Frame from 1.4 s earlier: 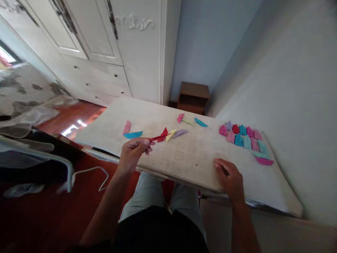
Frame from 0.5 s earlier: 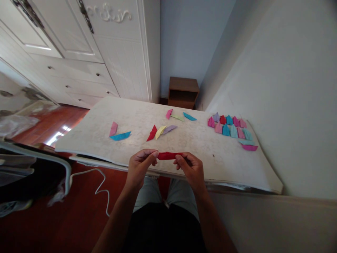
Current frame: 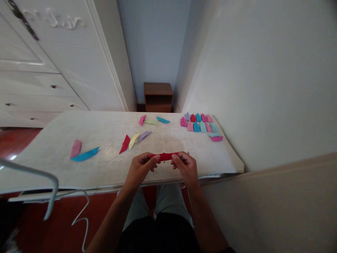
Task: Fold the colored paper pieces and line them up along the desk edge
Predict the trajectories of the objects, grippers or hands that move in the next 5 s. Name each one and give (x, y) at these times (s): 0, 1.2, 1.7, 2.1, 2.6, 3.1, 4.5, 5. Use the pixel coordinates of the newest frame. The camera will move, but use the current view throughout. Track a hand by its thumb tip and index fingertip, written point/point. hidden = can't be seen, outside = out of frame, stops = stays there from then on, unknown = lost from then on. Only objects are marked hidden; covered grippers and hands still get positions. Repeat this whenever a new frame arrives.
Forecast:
red paper boat: (166, 157) (200, 134) (201, 136) (202, 135) (202, 135) (202, 135) (199, 135) (199, 135)
left hand: (160, 157)/(158, 163) (200, 141)/(199, 140) (198, 138)/(199, 139) (199, 138)/(200, 138) (199, 137)/(201, 137) (199, 138)/(202, 137) (127, 160)/(130, 157) (126, 160)/(130, 156)
right hand: (173, 155)/(172, 162) (197, 161)/(191, 160) (196, 161)/(191, 160) (196, 161)/(191, 160) (196, 161)/(192, 160) (196, 161)/(193, 160) (164, 125)/(162, 120) (162, 126)/(164, 125)

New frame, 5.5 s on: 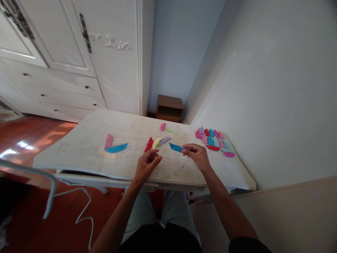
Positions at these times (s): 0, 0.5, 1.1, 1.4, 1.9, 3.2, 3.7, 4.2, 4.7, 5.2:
blue paper boat: (176, 148) (174, 162) (171, 159) (180, 155) (214, 153) stops
left hand: (161, 158)/(160, 152) (167, 159)/(166, 161) (162, 155)/(163, 160) (164, 158)/(165, 162) (169, 161)/(166, 165) (170, 162)/(168, 165) (170, 162)/(168, 165) (170, 162)/(168, 166) (166, 158)/(165, 164) (148, 148)/(147, 145)
right hand: (182, 150)/(182, 147) (180, 161)/(180, 159) (177, 160)/(174, 159) (184, 156)/(182, 160) (218, 151)/(218, 159) (211, 158)/(212, 153) (211, 157)/(211, 151) (212, 158)/(211, 153) (198, 164)/(196, 159) (198, 164)/(196, 162)

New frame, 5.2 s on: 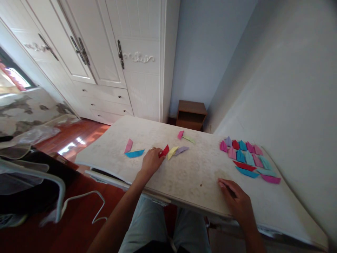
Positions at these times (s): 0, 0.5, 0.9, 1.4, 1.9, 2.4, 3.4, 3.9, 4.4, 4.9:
red paper boat: (164, 152) (160, 152) (164, 151) (185, 173) (185, 170) (187, 166) (187, 168) (190, 169) (221, 169) (272, 193)
left hand: (163, 156)/(163, 153) (158, 157)/(158, 154) (162, 153)/(161, 152) (184, 169)/(180, 162) (181, 168)/(179, 165) (185, 164)/(181, 165) (181, 165)/(181, 168) (183, 166)/(182, 167) (215, 170)/(211, 168) (259, 183)/(259, 184)
right hand: (221, 185)/(218, 181) (221, 185)/(218, 181) (220, 185)/(217, 181) (206, 185)/(203, 176) (191, 170)/(189, 173) (192, 167)/(190, 173) (193, 168)/(192, 177) (199, 169)/(195, 176) (229, 185)/(222, 188) (248, 201)/(241, 203)

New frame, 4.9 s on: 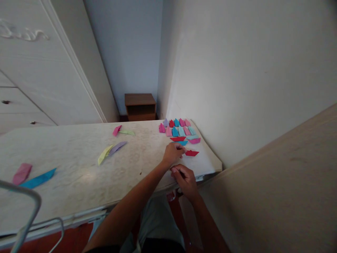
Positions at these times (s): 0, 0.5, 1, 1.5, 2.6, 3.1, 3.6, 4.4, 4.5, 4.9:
red paper boat: (192, 153) (168, 143) (161, 140) (164, 141) (163, 140) (161, 141) stops
light green paper boat: (126, 132) (126, 132) (126, 132) (126, 132) (126, 132) (126, 132) (124, 133) (112, 158) (111, 163) (113, 163)
left hand: (184, 150)/(185, 151) (163, 141)/(163, 142) (154, 139)/(154, 139) (161, 144)/(164, 144) (159, 140)/(162, 140) (116, 168)/(122, 167) (109, 167)/(115, 165) (107, 165)/(107, 158) (108, 166)/(109, 161) (104, 165)/(107, 164)
right hand: (174, 169)/(171, 174) (171, 172)/(169, 177) (169, 173)/(166, 177) (167, 173)/(165, 176) (166, 172)/(164, 174) (145, 153)/(146, 154) (126, 135)/(127, 135) (113, 161)/(117, 152) (113, 165)/(118, 157) (114, 160)/(118, 157)

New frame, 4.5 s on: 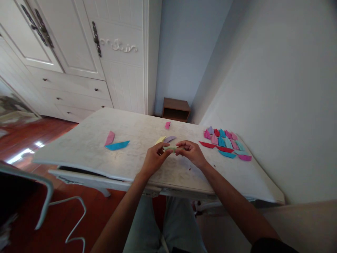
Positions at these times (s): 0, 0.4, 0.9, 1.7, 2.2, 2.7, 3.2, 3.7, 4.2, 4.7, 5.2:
light green paper boat: (171, 148) (173, 149) (172, 147) (173, 146) (177, 144) (181, 151) (211, 155) (212, 154) (209, 153) (211, 150) (211, 150)
left hand: (172, 150)/(170, 147) (170, 148)/(168, 148) (166, 145)/(165, 144) (165, 144)/(165, 143) (169, 146)/(167, 143) (172, 149)/(170, 152) stops
right hand: (176, 150)/(176, 146) (179, 146)/(177, 145) (179, 144)/(177, 144) (181, 144)/(179, 146) (184, 142)/(183, 146) (184, 151)/(183, 152) (213, 154)/(215, 151) (216, 154)/(217, 148) (203, 160)/(204, 152) (203, 159)/(205, 152) (203, 157)/(205, 150)

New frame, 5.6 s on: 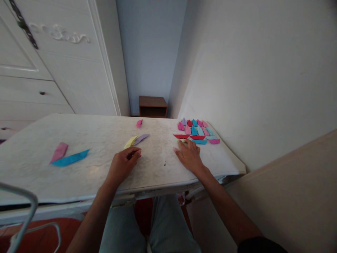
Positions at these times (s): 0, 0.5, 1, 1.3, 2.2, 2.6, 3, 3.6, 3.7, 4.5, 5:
blue paper boat: (71, 159) (71, 159) (71, 159) (71, 159) (71, 159) (71, 159) (71, 161) (79, 157) (91, 154) (165, 141) (162, 141)
left hand: (141, 152)/(141, 152) (140, 152)/(141, 152) (141, 152)/(141, 152) (140, 152)/(141, 153) (133, 148)/(134, 148) (96, 156)/(95, 149) (71, 166)/(71, 160) (80, 161)/(77, 146) (93, 158)/(89, 143) (162, 141)/(158, 137) (157, 138)/(155, 138)
right hand: (176, 149)/(178, 142) (176, 148)/(179, 141) (175, 146)/(177, 140) (175, 146)/(178, 140) (155, 157)/(164, 163) (156, 160)/(164, 165) (156, 161)/(163, 165) (155, 161)/(165, 165) (156, 160)/(166, 165) (170, 139)/(169, 144) (170, 139)/(172, 146)

